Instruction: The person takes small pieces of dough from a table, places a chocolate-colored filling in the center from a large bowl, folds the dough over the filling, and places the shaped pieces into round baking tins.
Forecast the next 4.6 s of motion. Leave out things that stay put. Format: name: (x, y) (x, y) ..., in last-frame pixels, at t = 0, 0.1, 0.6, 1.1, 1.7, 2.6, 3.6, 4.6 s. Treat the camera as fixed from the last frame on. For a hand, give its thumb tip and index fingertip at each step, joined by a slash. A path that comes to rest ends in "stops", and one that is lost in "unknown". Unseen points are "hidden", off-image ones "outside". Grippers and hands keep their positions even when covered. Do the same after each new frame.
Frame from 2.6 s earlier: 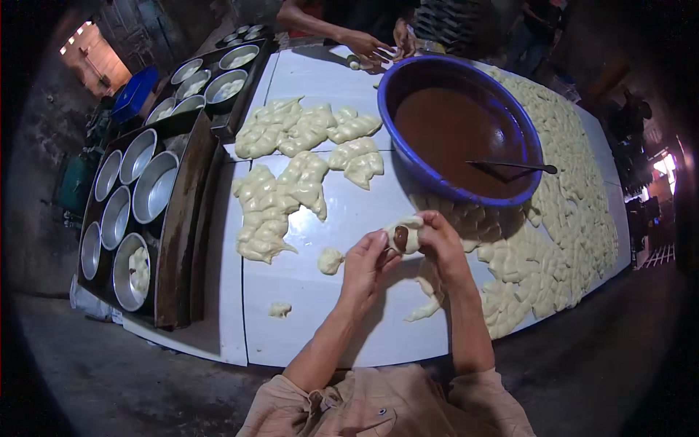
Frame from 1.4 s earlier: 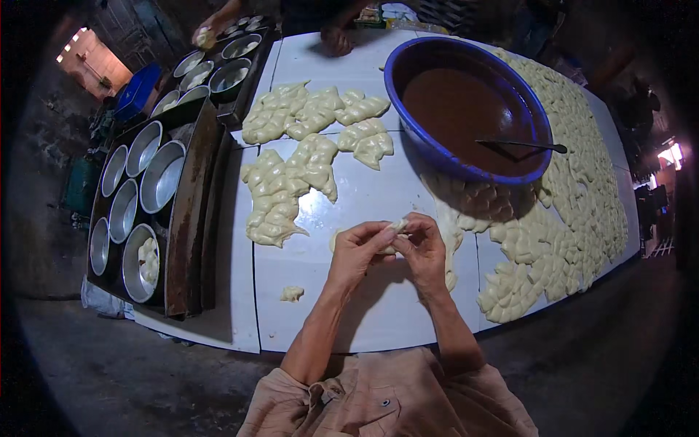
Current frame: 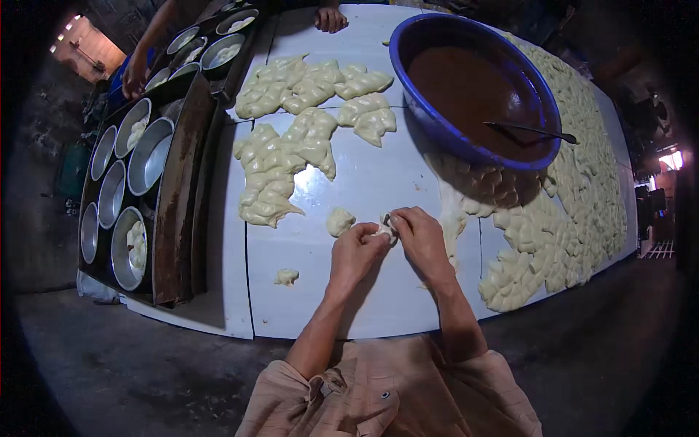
chocolate-smeared dough piece: (387, 229) (386, 230) (381, 259) stops
small pale dough piece: hidden hidden (452, 268) (452, 268) (477, 267) (488, 246) (473, 122) (400, 200)
left hand: (383, 235)/(375, 229) (384, 234)/(377, 229) (381, 260)/(368, 241) (396, 274)/(397, 236) (440, 266)/(453, 255) (470, 246)/(456, 209) (432, 225)/(427, 208) (396, 193)/(394, 187)
right hand: (396, 216)/(394, 213) (397, 216)/(396, 213) (392, 247)/(387, 244) (433, 281)/(457, 253) (466, 261)/(459, 258) (470, 245)/(479, 232) (457, 122)/(456, 127) (398, 205)/(399, 199)

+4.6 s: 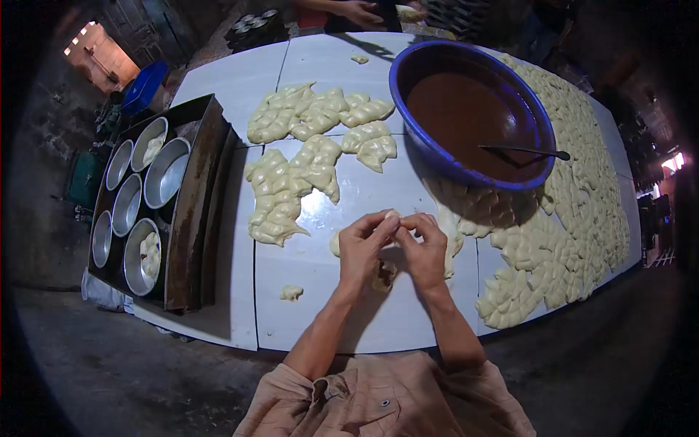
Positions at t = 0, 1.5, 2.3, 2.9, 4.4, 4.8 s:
small pale dough piece: (395, 222) (366, 274) hidden hidden (369, 274) (369, 274)
small pale dough piece: hidden (444, 262) (444, 262) (454, 261) (468, 243) (480, 163)
left hand: (394, 215)/(394, 210) (350, 249)/(350, 245) (385, 263)/(383, 240) (438, 260)/(444, 253) (480, 260)/(460, 199) (461, 235)/(444, 200)
right hand: (397, 227)/(398, 221) (376, 266)/(371, 255) (436, 265)/(456, 251) (453, 264)/(452, 260) (461, 255)/(469, 245) (485, 152)/(479, 152)

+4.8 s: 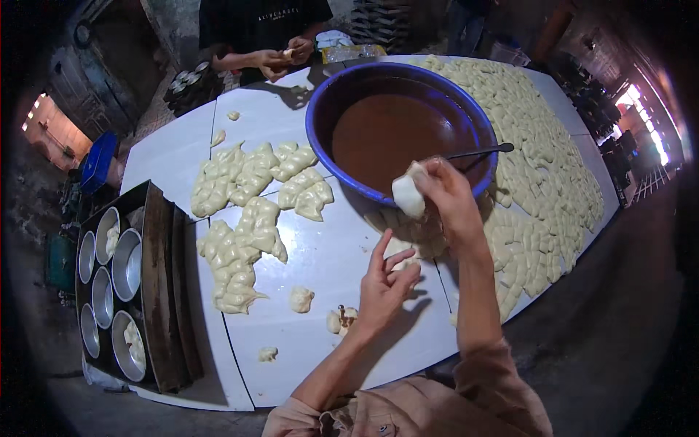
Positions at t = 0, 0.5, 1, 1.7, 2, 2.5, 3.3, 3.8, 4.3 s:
small pale dough piece: (408, 193) (389, 180) (364, 245) (349, 265) (353, 284) (342, 297) hidden hidden (341, 302)
small pale dough piece: hidden hidden hidden hidden hidden (410, 273) (410, 273) (417, 282) (429, 286)
left hand: (411, 265)/(388, 233) (381, 255)/(379, 243) (344, 245)/(351, 240) (342, 263)/(346, 255) (348, 279)/(356, 268) (323, 288)/(321, 281) (367, 294)/(362, 274) (405, 270)/(415, 263) (408, 278)/(421, 258)
right hand: (413, 178)/(409, 178) (379, 166)/(379, 171) (369, 253)/(369, 227) (351, 283)/(350, 269) (354, 273)/(363, 262) (352, 297)/(348, 285) (409, 272)/(423, 264) (419, 279)/(421, 272) (430, 291)/(434, 280)

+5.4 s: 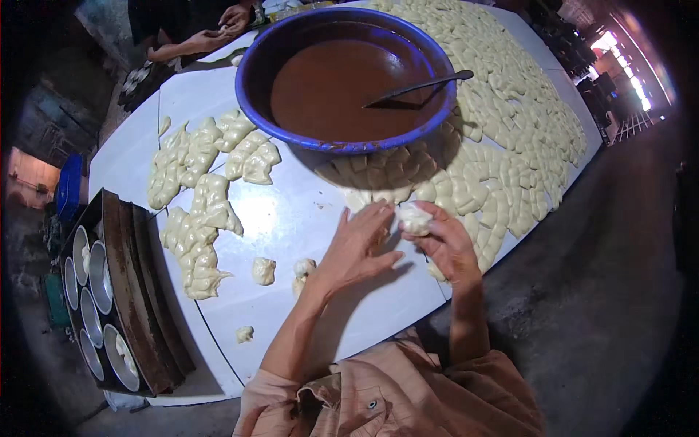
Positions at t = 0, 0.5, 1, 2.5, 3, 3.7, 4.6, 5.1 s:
small pale dough piece: (414, 220) (387, 216) (348, 117) (311, 245) (322, 264) (333, 288) stops
small pale dough piece: hidden hidden hidden hidden hidden (374, 230) (393, 215) (409, 239)
left hand: (395, 248)/(390, 207) (385, 224)/(335, 175) (350, 207)/(329, 182) (306, 219)/(311, 213) (321, 251)/(327, 240) (301, 295)/(290, 280) (365, 212)/(375, 199) (367, 222)/(373, 199)
right hand: (430, 225)/(416, 209) (385, 220)/(391, 205) (354, 101)/(354, 105) (327, 235)/(318, 223) (325, 244)/(332, 234) (341, 285)/(340, 270) (388, 214)/(390, 207) (413, 241)/(402, 226)

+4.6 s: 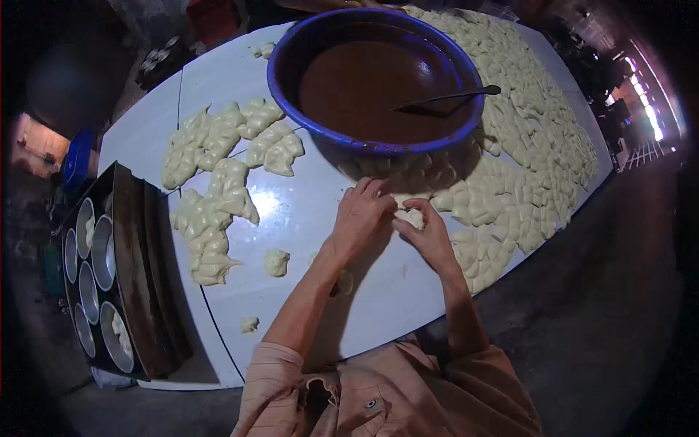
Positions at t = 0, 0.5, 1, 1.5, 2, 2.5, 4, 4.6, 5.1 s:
small pale dough piece: (411, 219) (428, 243) (391, 230) (388, 220) (373, 138) (356, 195) (395, 163) (370, 131) (351, 173)
left hand: (383, 213)/(394, 201) (384, 223)/(392, 201) (384, 238)/(379, 219) (425, 235)/(378, 167) (349, 196)/(350, 183) (339, 196)/(346, 192) (399, 220)/(371, 184) (360, 213)/(357, 199) (331, 180)/(357, 172)
right hand: (406, 217)/(407, 211) (432, 246)/(422, 230) (397, 224)/(396, 213) (411, 193)/(401, 186) (383, 120)/(374, 117) (356, 207)/(362, 178) (407, 145)/(400, 141) (364, 126)/(362, 125) (354, 131)/(349, 135)

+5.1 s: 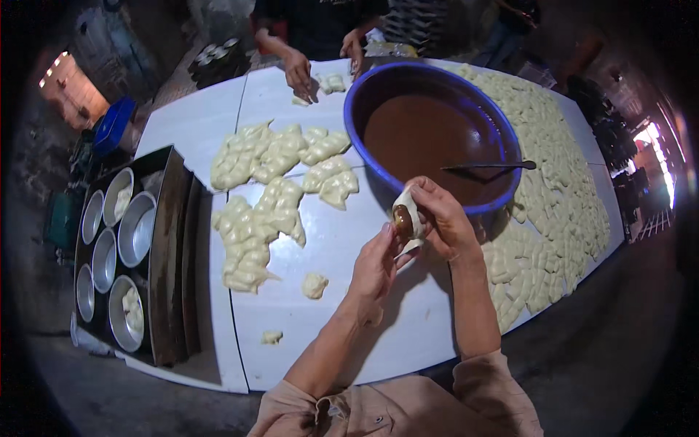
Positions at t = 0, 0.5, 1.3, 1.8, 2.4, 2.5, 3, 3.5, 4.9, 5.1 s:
small pale dough piece: (406, 222) (380, 255) (379, 276) (372, 288) (375, 297) (377, 296) (424, 285) hidden hidden hidden
small pale dough piece: hidden hidden hidden hidden (416, 246) (416, 246) (416, 246) (416, 244) (420, 251) (406, 261)
left hand: (388, 224)/(407, 221) (372, 255)/(372, 247) (374, 269)/(379, 262) (366, 268)/(366, 265) (351, 284)/(348, 278) (353, 287)/(349, 285) (341, 287)/(333, 272) (395, 228)/(385, 214) (413, 258)/(397, 245) (401, 256)/(393, 251)
right hand: (417, 187)/(410, 189) (379, 267)/(385, 242) (386, 265)/(392, 258) (382, 288)/(382, 278) (381, 289)/(380, 282) (380, 292)/(379, 284) (432, 279)/(424, 274) (432, 249)/(437, 243) (423, 256)/(414, 242) (412, 255)/(401, 246)

